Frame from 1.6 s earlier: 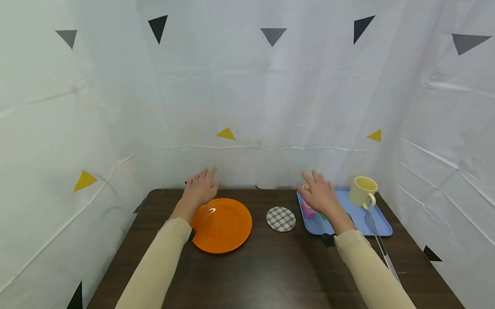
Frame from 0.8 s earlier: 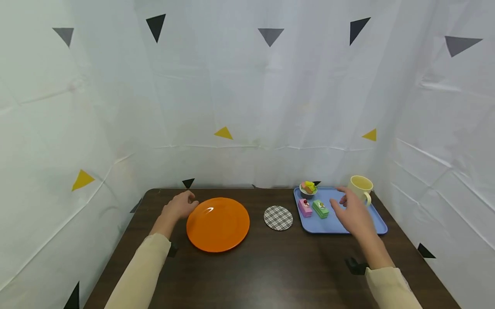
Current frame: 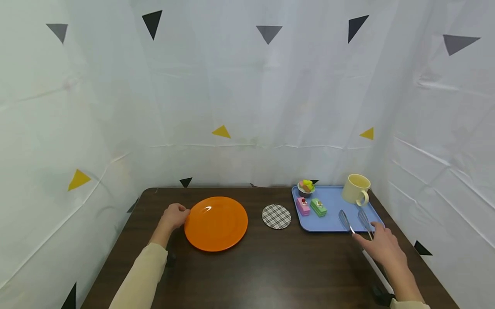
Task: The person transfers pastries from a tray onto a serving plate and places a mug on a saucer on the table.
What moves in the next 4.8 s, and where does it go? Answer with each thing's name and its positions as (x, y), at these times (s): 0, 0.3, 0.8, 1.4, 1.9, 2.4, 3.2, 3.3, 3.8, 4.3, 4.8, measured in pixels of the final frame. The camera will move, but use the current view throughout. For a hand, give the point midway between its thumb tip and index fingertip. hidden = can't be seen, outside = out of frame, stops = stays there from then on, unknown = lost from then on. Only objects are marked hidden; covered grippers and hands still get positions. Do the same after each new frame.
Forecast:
metal tongs: (369, 248) (369, 248) (367, 244) (368, 244) (363, 242) (356, 234) (341, 233) (341, 233) (339, 233) (339, 230) (338, 223)
green cake slice: (319, 207) (319, 207) (319, 207) (319, 207) (319, 207) (319, 207) (319, 207) (319, 207) (319, 206) (320, 204) (321, 194)
left hand: (192, 209) (191, 211) (192, 216) stops
right hand: (360, 225) (361, 235) (366, 243) (368, 245) (363, 243) (354, 232) (344, 237) (344, 237) (344, 236) (344, 236) (345, 229)

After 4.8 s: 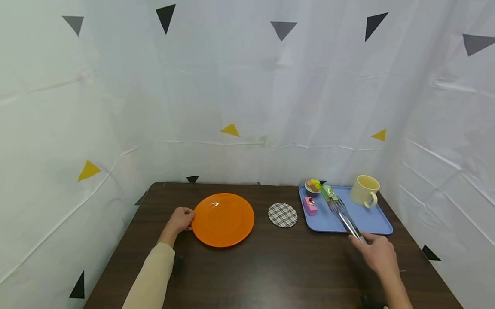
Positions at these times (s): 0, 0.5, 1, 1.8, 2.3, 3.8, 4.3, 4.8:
metal tongs: (349, 225) (328, 218) (301, 208) (256, 214) (241, 221) (248, 220) (272, 224) (294, 228)
green cake slice: (329, 194) (307, 186) (281, 179) (235, 189) (217, 199) (214, 205) stops
right hand: (352, 230) (330, 223) (305, 215) (262, 219) (247, 225) (254, 224) (276, 228) (294, 229)

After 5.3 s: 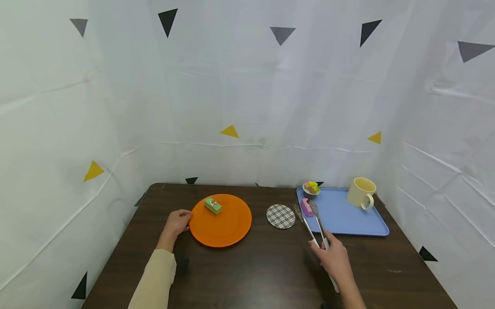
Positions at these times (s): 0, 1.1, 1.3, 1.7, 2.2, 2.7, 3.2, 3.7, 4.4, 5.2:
metal tongs: (316, 233) (324, 236) (324, 237) (324, 237) (324, 237) (318, 232) (304, 229) (288, 225) (268, 223) (253, 228)
pink cake slice: (307, 207) (307, 207) (309, 206) (309, 206) (309, 205) (301, 200) (286, 197) (269, 196) (247, 197) (232, 205)
right hand: (313, 233) (323, 237) (324, 239) (325, 240) (325, 239) (317, 235) (304, 231) (290, 227) (272, 226) (258, 230)

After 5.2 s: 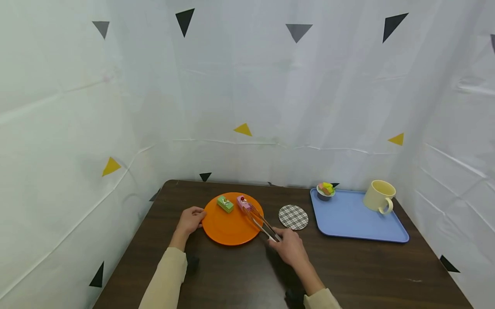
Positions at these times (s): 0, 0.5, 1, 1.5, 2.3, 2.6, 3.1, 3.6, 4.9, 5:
metal tongs: (265, 227) (263, 226) (264, 227) (267, 230) (302, 229) (318, 229) (340, 228) (342, 222) (332, 210) (332, 210)
right hand: (270, 230) (268, 229) (269, 229) (273, 233) (305, 233) (320, 235) (341, 234) (343, 227) (331, 212) (331, 212)

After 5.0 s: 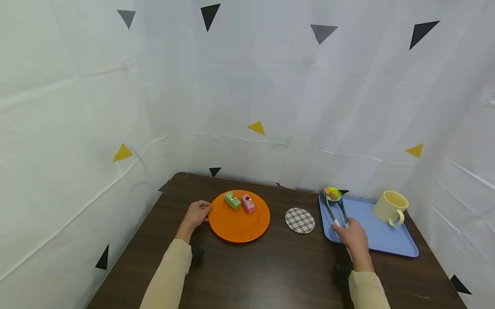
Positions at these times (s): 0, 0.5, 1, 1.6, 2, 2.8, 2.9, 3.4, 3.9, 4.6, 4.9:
metal tongs: (340, 216) (339, 216) (337, 216) (323, 217) (308, 218) (277, 227) (274, 228) (261, 235) stops
fruit tart: (333, 195) (332, 194) (328, 192) (313, 190) (297, 191) (263, 199) (259, 200) (243, 210) stops
right hand: (339, 218) (339, 219) (334, 219) (321, 218) (310, 219) (279, 227) (276, 228) (264, 235) stops

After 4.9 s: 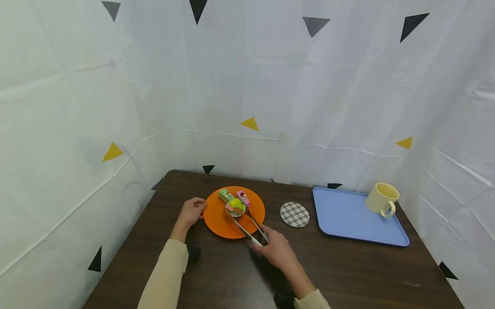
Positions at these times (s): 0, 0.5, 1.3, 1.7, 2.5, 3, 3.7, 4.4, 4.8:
metal tongs: (253, 232) (255, 236) (262, 242) (268, 243) (322, 245) (362, 253) (385, 257) stops
right hand: (257, 232) (260, 237) (267, 244) (273, 246) (324, 246) (360, 257) (384, 265) stops

